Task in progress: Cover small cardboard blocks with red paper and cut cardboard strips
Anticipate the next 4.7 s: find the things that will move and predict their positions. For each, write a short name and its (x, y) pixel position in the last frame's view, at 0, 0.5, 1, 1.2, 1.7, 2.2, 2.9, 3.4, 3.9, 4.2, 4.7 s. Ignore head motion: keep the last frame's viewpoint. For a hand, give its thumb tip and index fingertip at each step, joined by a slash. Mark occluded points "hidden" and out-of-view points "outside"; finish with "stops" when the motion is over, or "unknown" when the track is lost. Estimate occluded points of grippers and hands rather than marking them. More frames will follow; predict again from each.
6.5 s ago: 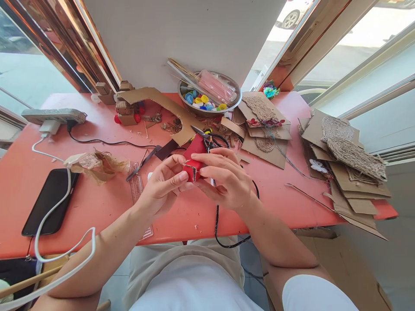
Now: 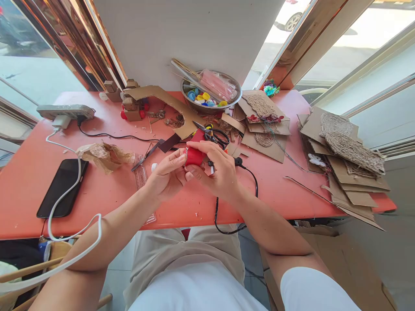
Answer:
small red paper-covered cardboard block: (194, 156) (194, 160) (193, 157) (182, 144) (172, 136) (172, 135) (172, 137) (171, 136) (171, 136) (169, 134) (167, 134)
black hot glue gun: (211, 157) (211, 157) (211, 157) (211, 157) (215, 146) (216, 163) (204, 167) (204, 164) (203, 165) (202, 167) (200, 169)
left hand: (192, 156)/(188, 153) (195, 163)/(185, 150) (196, 155)/(180, 152) (181, 139)/(172, 138) (167, 127)/(163, 126) (167, 130)/(160, 131) (169, 130)/(160, 134) (168, 129)/(159, 135) (167, 130)/(157, 133) (164, 127)/(156, 132) (162, 127)/(153, 132)
right hand: (185, 165)/(179, 146) (183, 174)/(194, 147) (184, 166)/(194, 138) (213, 138)/(215, 135) (222, 155)/(219, 151) (201, 174)/(204, 161) (187, 177)/(206, 166) (187, 173)/(205, 165) (186, 173)/(206, 166) (183, 172)/(205, 167) (183, 177)/(202, 168)

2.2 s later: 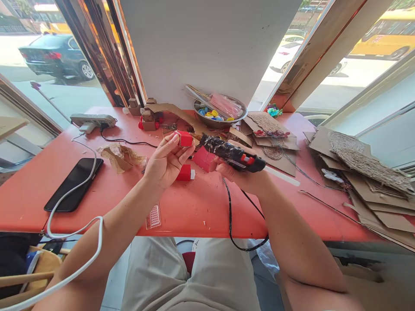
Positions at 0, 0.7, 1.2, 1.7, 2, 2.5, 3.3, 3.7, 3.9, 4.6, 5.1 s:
small red paper-covered cardboard block: (185, 139) (185, 140) (184, 139) (184, 139) (182, 137) (181, 137) (179, 136) (179, 135) (178, 134) stops
black hot glue gun: (230, 153) (218, 157) (217, 158) (217, 158) (216, 159) (214, 161) (211, 163) (212, 162) (212, 161) (213, 161) (207, 166)
left hand: (181, 133)/(174, 134) (183, 134)/(174, 136) (182, 133)/(174, 136) (181, 134)/(172, 135) (179, 131)/(171, 134) (176, 131)/(168, 134) (173, 127)/(172, 128) (168, 125)/(171, 122) (166, 124)/(171, 121) (160, 126)/(164, 118) (160, 127)/(167, 123)
right hand: (214, 166)/(215, 163) (200, 168)/(217, 168) (199, 169)/(216, 168) (199, 168)/(216, 168) (196, 167)/(216, 169) (195, 171)/(212, 170) (191, 173)/(212, 169) (191, 172)/(211, 170) (195, 172)/(213, 170) (194, 167)/(219, 168) (206, 166)/(215, 170)

